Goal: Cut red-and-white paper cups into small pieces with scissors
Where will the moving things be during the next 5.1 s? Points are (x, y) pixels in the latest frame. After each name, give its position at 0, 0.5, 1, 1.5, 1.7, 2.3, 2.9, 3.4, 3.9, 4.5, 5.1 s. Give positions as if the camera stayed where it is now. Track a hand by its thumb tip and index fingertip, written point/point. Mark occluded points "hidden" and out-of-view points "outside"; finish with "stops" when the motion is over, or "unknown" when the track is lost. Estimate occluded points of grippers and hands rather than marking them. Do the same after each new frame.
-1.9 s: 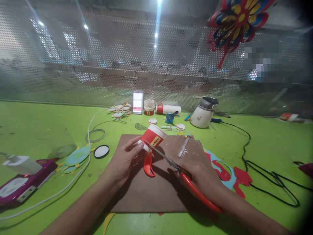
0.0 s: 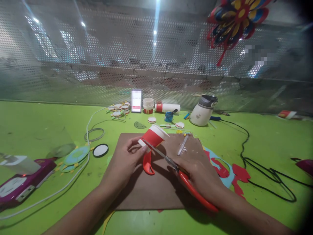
left hand: (150, 145)/(145, 140) (144, 141)/(143, 138) (148, 142)/(144, 140) (148, 142)/(144, 140) (148, 142)/(143, 140) (146, 141)/(143, 140) (148, 143)/(144, 140) (145, 140)/(143, 139) (144, 142)/(143, 140) stops
right hand: (178, 170)/(166, 164) (178, 167)/(169, 169) (178, 171)/(167, 163) (177, 168)/(164, 158) (177, 169)/(164, 160) (173, 168)/(160, 157) (176, 167)/(161, 152) (176, 168)/(161, 153) (179, 173)/(167, 162) (179, 172)/(170, 167) (179, 172)/(170, 167)

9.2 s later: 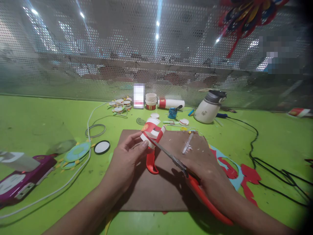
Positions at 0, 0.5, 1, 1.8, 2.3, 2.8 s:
red-handled scissors: (185, 170) (185, 170) (185, 169) (187, 170) (190, 164) (189, 167)
red-and-white paper cup: (152, 134) (152, 135) (152, 134) (153, 135) (151, 139) (144, 136)
left hand: (152, 140)/(148, 134) (152, 139)/(148, 134) (150, 139)/(147, 133) (151, 140)/(148, 134) (150, 140)/(147, 134) (141, 136)/(139, 125)
right hand: (184, 172)/(175, 167) (184, 172)/(172, 163) (186, 173)/(176, 169) (186, 173)/(177, 169) (188, 165)/(176, 157) (186, 170)/(177, 167)

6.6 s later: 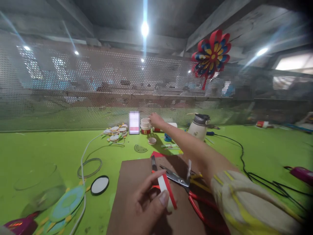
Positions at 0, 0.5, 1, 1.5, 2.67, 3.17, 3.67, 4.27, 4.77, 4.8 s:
red-handled scissors: (187, 186) (187, 186) (186, 184) (198, 167) (207, 185) (195, 186) (190, 190) (185, 194) stops
red-and-white paper cup: (167, 192) (154, 178) (144, 169) (153, 169) (150, 160) (153, 159) (144, 157) (146, 162) stops
left hand: (169, 188)/(167, 173) (156, 177)/(152, 163) (145, 171)/(142, 161) (148, 168)/(151, 164) (146, 159)/(150, 156) (145, 159)/(149, 156) (140, 155)/(144, 153) (142, 163)/(147, 160) stops
right hand: (148, 124)/(148, 120) (198, 187)/(194, 178) (193, 200)/(187, 186) (192, 184)/(188, 172) (202, 192)/(188, 185) (187, 198)/(185, 193) unknown

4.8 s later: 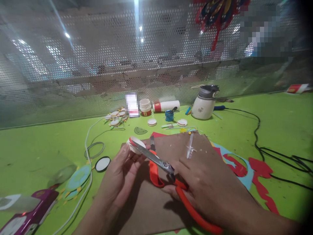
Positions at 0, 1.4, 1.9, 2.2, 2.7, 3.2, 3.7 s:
right hand: (167, 187)/(176, 175) (172, 183)/(177, 176) (174, 185)/(175, 174) unknown

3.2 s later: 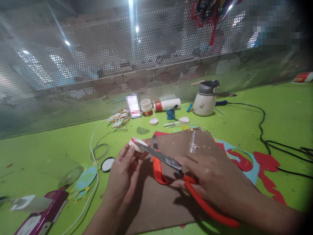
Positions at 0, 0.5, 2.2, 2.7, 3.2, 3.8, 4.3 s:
left hand: (136, 143)/(137, 141) (137, 144)/(136, 141) (140, 145)/(136, 141) (139, 146)/(137, 142) (137, 144)/(135, 142) (140, 146)/(136, 143) (142, 146)/(136, 142)

